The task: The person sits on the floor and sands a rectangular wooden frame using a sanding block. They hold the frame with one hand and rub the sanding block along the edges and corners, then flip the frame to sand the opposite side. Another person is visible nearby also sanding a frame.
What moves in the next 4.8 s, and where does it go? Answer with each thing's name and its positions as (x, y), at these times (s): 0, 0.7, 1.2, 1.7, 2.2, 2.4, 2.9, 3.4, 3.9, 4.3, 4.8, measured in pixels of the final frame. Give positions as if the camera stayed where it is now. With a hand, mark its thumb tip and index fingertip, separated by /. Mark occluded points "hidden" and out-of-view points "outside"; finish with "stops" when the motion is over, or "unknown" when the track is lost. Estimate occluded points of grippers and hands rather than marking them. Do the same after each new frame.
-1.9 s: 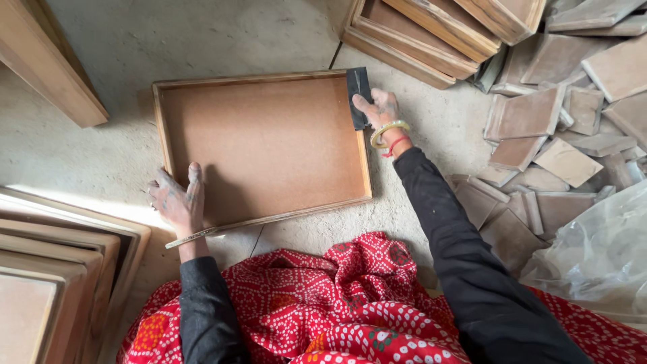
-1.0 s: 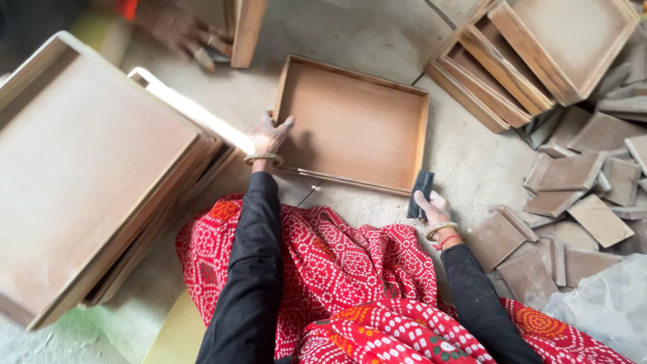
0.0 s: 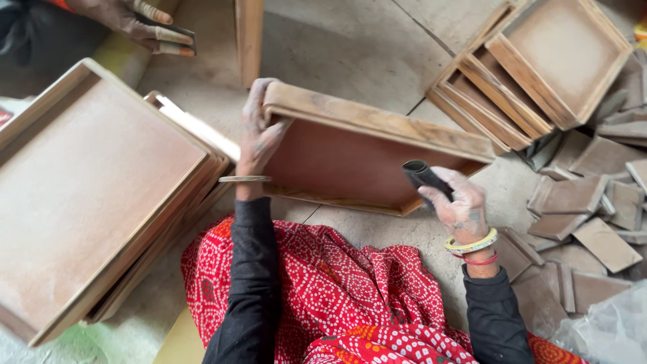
rectangular wooden tray frame: (366, 154) (371, 153) (377, 157) (381, 160) (375, 154) (373, 153) (378, 162) (392, 164) (389, 172) (370, 167) (369, 164)
black sandpaper block: (428, 182) (428, 139) (439, 139) (446, 141) (440, 135) (415, 131) (452, 136) (343, 141) (335, 144) (421, 148) (462, 153)
left hand: (300, 108)/(284, 86) (312, 112)/(298, 92) (325, 119)/(310, 97) (331, 120)/(317, 98) (325, 117)/(313, 94) (328, 120)/(316, 90) (323, 118)/(309, 94) (332, 134)/(323, 93) (324, 132)/(319, 110) (309, 128)/(296, 111) (302, 130)/(285, 114)
right hand: (422, 186)/(431, 171) (454, 147)/(442, 131) (465, 151)/(452, 135) (463, 143)/(455, 130) (460, 139)/(448, 127) (426, 140)/(413, 120) (459, 138)/(448, 125) (369, 155)/(355, 130) (362, 153)/(357, 135) (442, 157)/(430, 142) (476, 155)/(467, 141)

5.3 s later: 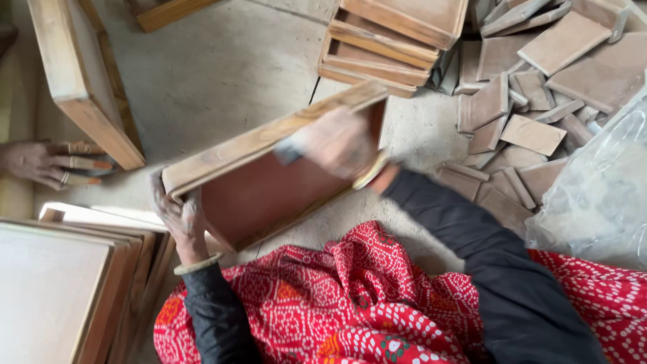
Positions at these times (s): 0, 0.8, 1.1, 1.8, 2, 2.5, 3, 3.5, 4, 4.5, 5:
rectangular wooden tray frame: (281, 169) (276, 169) (283, 173) (315, 139) (313, 140) (307, 146) (305, 155) (297, 151) (305, 151) (314, 154) (272, 170)
black sandpaper block: (290, 151) (360, 106) (387, 115) (383, 98) (380, 98) (357, 102) (340, 113) (326, 107) (277, 115) (255, 105) (383, 73)
left hand: (196, 178)/(174, 168) (337, 114)/(331, 82) (335, 125)/(325, 84) (285, 75)/(260, 47) (280, 79)/(257, 54) (277, 95)/(263, 67) (271, 99)/(256, 78) (244, 98)/(219, 95) (252, 114)/(237, 95) (279, 111)/(263, 101) (179, 116)/(163, 121)
right hand: (315, 138)/(309, 135) (380, 101)/(370, 97) (384, 109)/(386, 109) (390, 98)/(397, 87) (378, 97)/(380, 87) (371, 99)/(357, 89) (351, 105)/(340, 97) (360, 105)/(347, 100) (320, 118)/(311, 113) (296, 103)/(294, 101) (374, 74)/(379, 70)

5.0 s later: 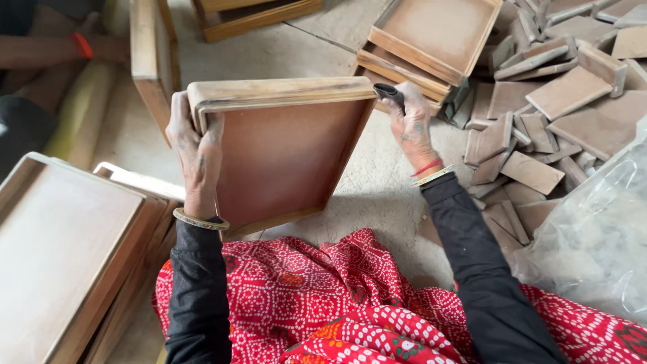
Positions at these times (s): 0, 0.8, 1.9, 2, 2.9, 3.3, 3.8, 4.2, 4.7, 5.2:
rectangular wooden tray frame: (281, 157) (274, 134) (235, 152) (239, 147) (249, 149) (237, 155) (250, 152) (234, 170) (340, 141) (308, 141)
black sandpaper block: (390, 96) (303, 56) (337, 132) (301, 125) (228, 96) (347, 138) (321, 134) (365, 128) (442, 62) (346, 83)
left hand: (217, 100)/(205, 103) (275, 73)/(258, 21) (168, 102)/(150, 97) (185, 102)/(168, 88) (218, 122)/(207, 85) (168, 118)/(150, 107) (196, 115)/(180, 106) (157, 152)/(140, 147) (266, 174)/(259, 163) (315, 115)/(294, 65)
right hand: (383, 96)/(387, 93) (306, 69)/(314, 60) (349, 136)/(343, 127) (320, 125)/(308, 116) (263, 116)/(261, 107) (351, 136)/(347, 132) (335, 136)/(327, 125) (354, 129)/(353, 120) (435, 63)/(447, 50) (337, 91)/(347, 75)

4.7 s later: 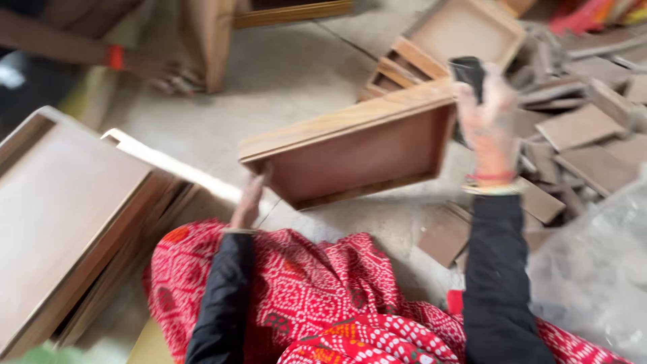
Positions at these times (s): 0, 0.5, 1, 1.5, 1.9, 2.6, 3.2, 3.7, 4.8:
rectangular wooden tray frame: (354, 145) (327, 139) (313, 134) (302, 137) (290, 139) (259, 144) (267, 143) (268, 145) (321, 133)
black sandpaper block: (468, 81) (376, 87) (377, 99) (332, 85) (329, 112) (344, 116) (359, 116) (367, 115) (423, 102)
left hand: (274, 167)/(268, 155) (337, 115)/(326, 63) (315, 84)/(306, 54) (296, 93)/(295, 53) (282, 96)/(268, 84) (198, 93)/(188, 95) (211, 89)/(197, 91) (216, 90)/(201, 89) (256, 140)/(241, 117)
right hand: (462, 81)/(475, 70) (367, 93)/(378, 79) (372, 105)/(384, 99) (327, 84)/(341, 82) (345, 118)/(343, 111) (351, 111)/(349, 111) (364, 109)/(361, 105) (376, 110)/(372, 112) (414, 103)/(422, 97)

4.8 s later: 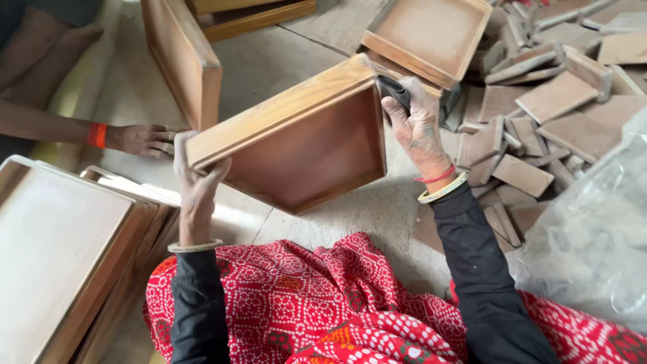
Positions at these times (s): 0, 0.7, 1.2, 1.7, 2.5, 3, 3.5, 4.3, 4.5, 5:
rectangular wooden tray frame: (298, 140) (252, 149) (246, 151) (249, 142) (201, 182) (269, 167) (275, 148) (290, 143) (287, 144) (300, 145)
black sandpaper block: (394, 94) (309, 121) (276, 120) (250, 84) (385, 189) (430, 145) (341, 132) (293, 90) (303, 133) (284, 117)
left hand: (232, 156)/(213, 136) (226, 101)/(212, 74) (218, 108)/(198, 91) (230, 98)/(215, 71) (120, 169)/(91, 148) (195, 163)/(179, 144) (220, 138)/(204, 121) (283, 130)/(270, 101) (255, 135)/(248, 106) (289, 151)/(275, 106)
right hand: (385, 96)/(393, 89) (319, 123)/(317, 117) (299, 123)/(294, 117) (274, 106)/(277, 92) (380, 180)/(383, 184) (424, 140)/(421, 138) (332, 151)/(339, 105) (303, 138)/(310, 72) (304, 153)/(298, 100) (291, 143)/(287, 90)

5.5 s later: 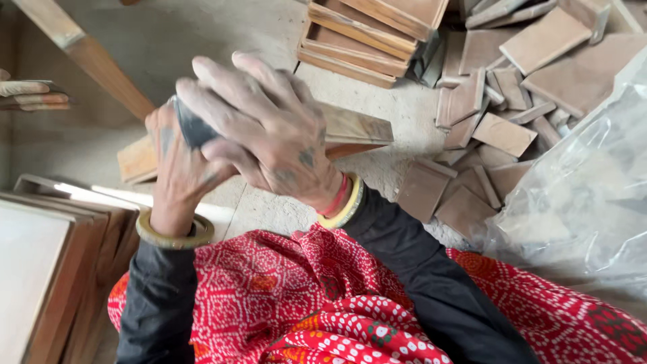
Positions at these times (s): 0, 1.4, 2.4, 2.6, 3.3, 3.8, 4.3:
rectangular wooden tray frame: (253, 142) (239, 158) (233, 135) (248, 142) (258, 151) (252, 160) (223, 174)
black sandpaper block: (198, 121) (347, 104) (294, 104) (214, 123) (373, 64) (217, 121) (196, 155)
left hand: (256, 138)/(227, 102) (145, 163)/(125, 169) (140, 130)/(136, 115) (207, 138)/(176, 127) (159, 197)/(152, 185) (258, 165)/(221, 117) (203, 175)/(173, 132)
right hand: (199, 155)/(188, 89) (358, 110)/(354, 90) (299, 108)/(293, 64) (251, 165)/(231, 96) (386, 86)/(364, 55) (249, 153)/(231, 76) (216, 192)/(186, 105)

